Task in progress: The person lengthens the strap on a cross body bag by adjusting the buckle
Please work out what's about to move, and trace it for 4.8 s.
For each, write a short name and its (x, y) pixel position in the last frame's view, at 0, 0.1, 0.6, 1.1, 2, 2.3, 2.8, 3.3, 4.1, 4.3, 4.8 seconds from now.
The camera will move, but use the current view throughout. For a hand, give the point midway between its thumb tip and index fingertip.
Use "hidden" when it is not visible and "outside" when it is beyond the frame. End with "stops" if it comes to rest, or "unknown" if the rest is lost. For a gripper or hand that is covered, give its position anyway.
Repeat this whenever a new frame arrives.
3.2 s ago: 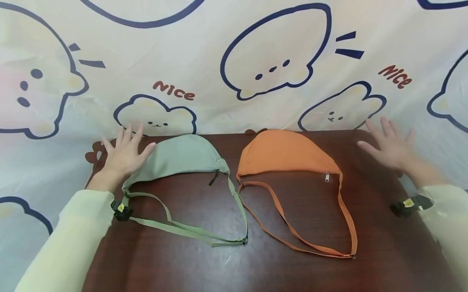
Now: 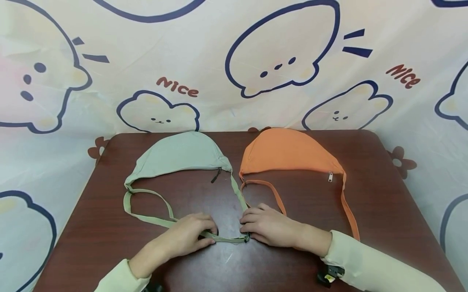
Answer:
left hand: (211, 239) (210, 239) (204, 228) (200, 218) (206, 196) (208, 193) (209, 190) (205, 188) (207, 191) stops
right hand: (240, 235) (240, 235) (234, 223) (230, 210) (225, 192) (224, 188) (223, 184) stops

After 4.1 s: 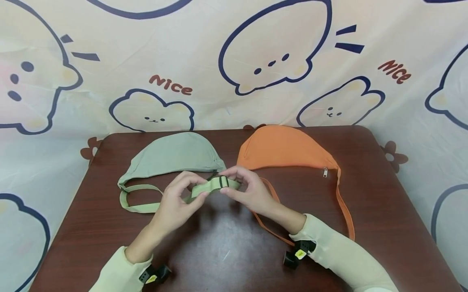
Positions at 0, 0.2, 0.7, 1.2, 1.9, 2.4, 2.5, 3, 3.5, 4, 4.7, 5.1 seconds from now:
left hand: (203, 189) (203, 189) (204, 189) (208, 186) (209, 188) (208, 187) (208, 187) (211, 185) (214, 184) (209, 186) (212, 185) (203, 189)

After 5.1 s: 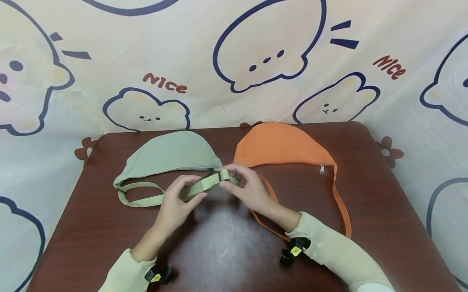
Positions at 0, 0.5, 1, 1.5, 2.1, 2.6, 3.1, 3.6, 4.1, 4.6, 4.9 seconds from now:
left hand: (200, 188) (195, 186) (202, 184) (207, 185) (206, 182) (206, 180) (208, 182) (209, 182) (203, 186) stops

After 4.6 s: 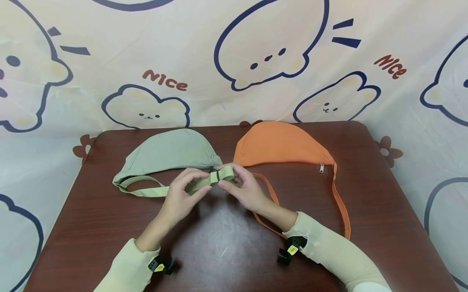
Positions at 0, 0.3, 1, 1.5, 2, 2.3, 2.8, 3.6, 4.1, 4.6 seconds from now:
left hand: (205, 182) (206, 181) (206, 183) (206, 183) (199, 184) (189, 184) (192, 184) (190, 182) (187, 183) (187, 180)
right hand: (213, 176) (210, 177) (209, 180) (209, 181) (210, 179) (210, 178) (205, 178) (193, 181) stops

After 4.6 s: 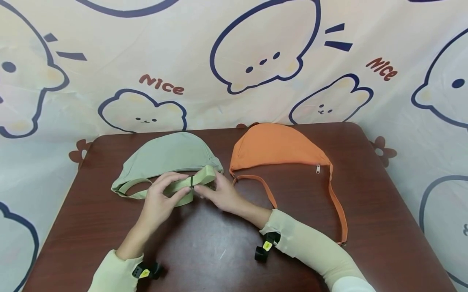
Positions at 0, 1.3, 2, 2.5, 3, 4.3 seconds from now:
left hand: (184, 183) (184, 185) (184, 187) (185, 188) (182, 187) (162, 188)

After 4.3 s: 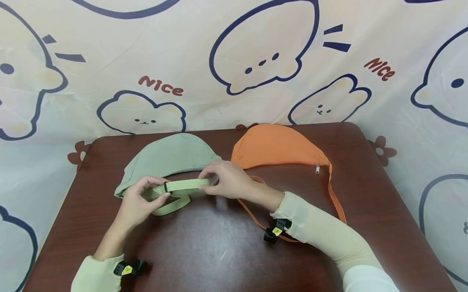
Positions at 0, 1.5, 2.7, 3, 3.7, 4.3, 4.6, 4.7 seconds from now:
left hand: (162, 189) (162, 186) (157, 186) (150, 186) (140, 190) (125, 187) (116, 189) (113, 189)
right hand: (195, 186) (189, 188) (201, 177) (208, 172) (213, 174) (223, 170) stops

